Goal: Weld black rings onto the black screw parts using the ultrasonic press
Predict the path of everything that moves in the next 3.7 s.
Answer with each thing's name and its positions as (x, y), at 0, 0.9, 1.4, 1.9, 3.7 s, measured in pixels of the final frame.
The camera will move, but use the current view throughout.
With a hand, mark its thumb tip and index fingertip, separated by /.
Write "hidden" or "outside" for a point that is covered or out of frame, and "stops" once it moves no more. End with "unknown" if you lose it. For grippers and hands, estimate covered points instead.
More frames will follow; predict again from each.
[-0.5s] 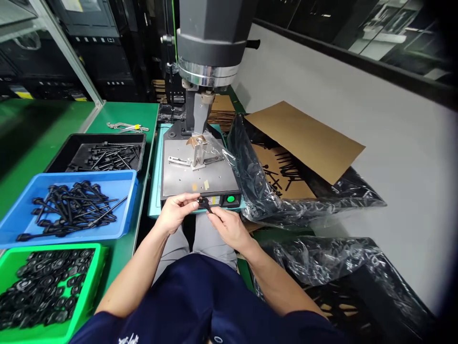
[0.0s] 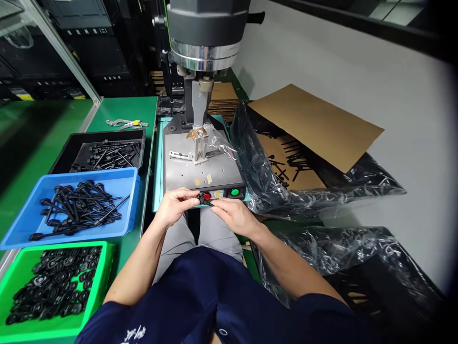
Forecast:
black screw part: (208, 203) (200, 157) (199, 142) stops
clear plastic film: (220, 145) (220, 145) (220, 145) (220, 145) (217, 134)
black ring: (201, 199) (196, 142) (200, 131) stops
left hand: (200, 202)/(199, 193) (201, 146)/(197, 141) (198, 132)/(199, 131) (201, 133)/(198, 132) (204, 126)/(203, 126)
right hand: (212, 208)/(208, 208) (209, 173)/(209, 162) (220, 196)/(218, 188) (221, 186)/(219, 181) (213, 157)/(211, 163)

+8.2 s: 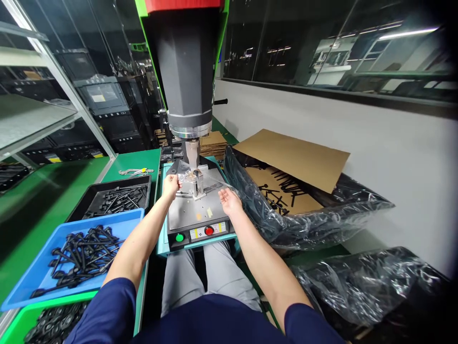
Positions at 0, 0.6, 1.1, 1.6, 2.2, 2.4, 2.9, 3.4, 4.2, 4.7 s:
left hand: (177, 175)/(177, 178) (180, 184)/(180, 187) (177, 187)/(178, 189) (179, 185)/(178, 185) unknown
right hand: (224, 188)/(227, 190) (230, 195)/(232, 198) (225, 199)/(226, 201) (222, 197)/(222, 198) (222, 237)/(222, 236) (227, 240)/(227, 239) (239, 226)/(245, 218) stops

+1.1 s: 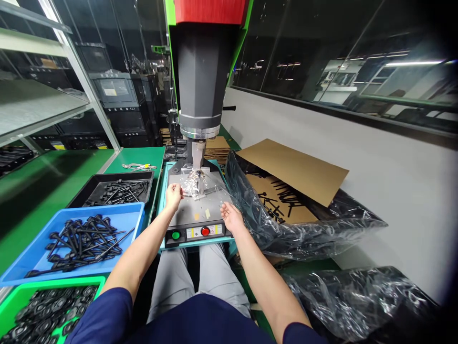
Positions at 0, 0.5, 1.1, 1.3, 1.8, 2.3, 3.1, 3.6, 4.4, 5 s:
right hand: (224, 201)/(226, 203) (222, 199)/(222, 201) (218, 237)/(218, 237) (223, 241)/(222, 241) (235, 229)/(242, 223) (234, 227)/(242, 223) (233, 229)/(241, 222) (234, 228)/(241, 221) (235, 228)/(241, 222) (202, 192)/(201, 184)

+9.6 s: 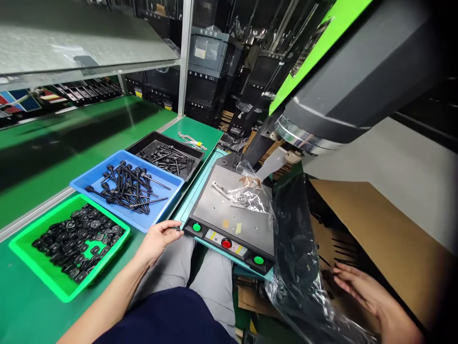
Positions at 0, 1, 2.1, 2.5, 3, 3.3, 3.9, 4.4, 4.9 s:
clear plastic film: (249, 194) (249, 194) (249, 194) (249, 194) (250, 187) (253, 185) (252, 186) (251, 197) (253, 193)
black screw part: hidden (221, 246) (228, 229) (244, 242) (255, 192) (258, 182) (256, 182) (254, 187) (254, 187)
black ring: (180, 226) (211, 240) (228, 221) (247, 225) (256, 187) (258, 178) stops
left hand: (183, 233)/(181, 224) (212, 249)/(212, 235) (229, 226)/(228, 216) (232, 209)/(228, 199) (252, 188)/(245, 183) (254, 182)/(247, 176) (250, 182)/(244, 177) (246, 189)/(239, 184) (228, 195)/(223, 191)

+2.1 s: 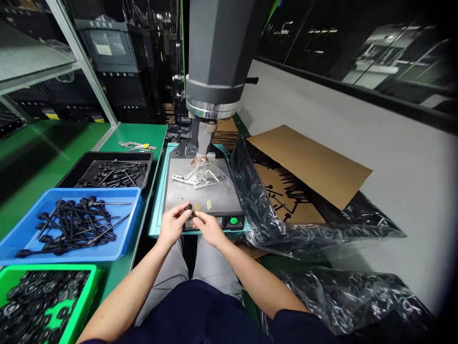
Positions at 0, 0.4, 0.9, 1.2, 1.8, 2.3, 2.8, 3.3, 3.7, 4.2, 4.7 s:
black screw part: (193, 214) (211, 217) (204, 172) (204, 162) (202, 162) (203, 167) (203, 167) (203, 167) hidden hidden hidden
black ring: (190, 207) (208, 201) (204, 167) (203, 159) (203, 160) (203, 161) (203, 161) (203, 161) hidden hidden hidden
left hand: (192, 211)/(191, 203) (193, 195)/(187, 188) (197, 169)/(193, 168) (197, 164)/(192, 161) (195, 165)/(190, 163) (196, 172)/(190, 170) (185, 184)/(181, 183) (171, 220)/(163, 211) (167, 218)/(158, 210) (180, 198)/(175, 190) (197, 171)/(194, 172)
right hand: (192, 217)/(189, 217) (206, 198)/(205, 198) (203, 171)/(203, 166) (200, 161)/(203, 158) (200, 158)/(200, 159) (205, 189)/(205, 187) (224, 212)/(223, 211) (233, 220)/(243, 213) (235, 223)/(243, 215) (236, 224)/(242, 216) (235, 216)/(234, 213)

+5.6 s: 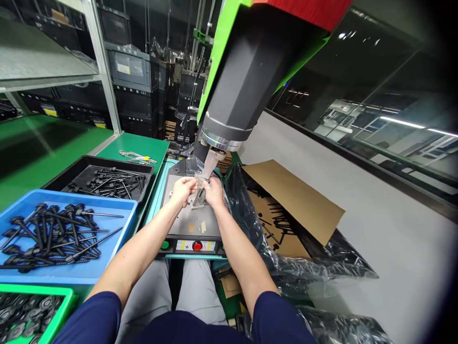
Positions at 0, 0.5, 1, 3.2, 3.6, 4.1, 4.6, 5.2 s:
clear plastic film: (199, 179) (205, 195) (205, 195) (205, 195) (205, 195) (205, 195) (205, 195) (211, 193)
black screw part: (203, 189) (190, 235) (184, 232) hidden hidden hidden hidden hidden
black screw part: hidden hidden hidden hidden (199, 269) (196, 271) (198, 246) (188, 227)
black ring: hidden (198, 222) (185, 230) hidden hidden hidden hidden hidden
black ring: hidden hidden hidden (140, 258) (191, 264) (191, 268) (196, 243) (190, 210)
left hand: (198, 179)/(194, 181) (183, 214)/(179, 211) (182, 243)/(183, 242) (146, 265)/(137, 263) (193, 276)/(189, 261) (192, 279)/(187, 267) (193, 236)/(189, 225) (198, 191)/(194, 189)
right hand: (204, 183)/(204, 180) (198, 224)/(197, 219) (180, 236)/(181, 224) unknown

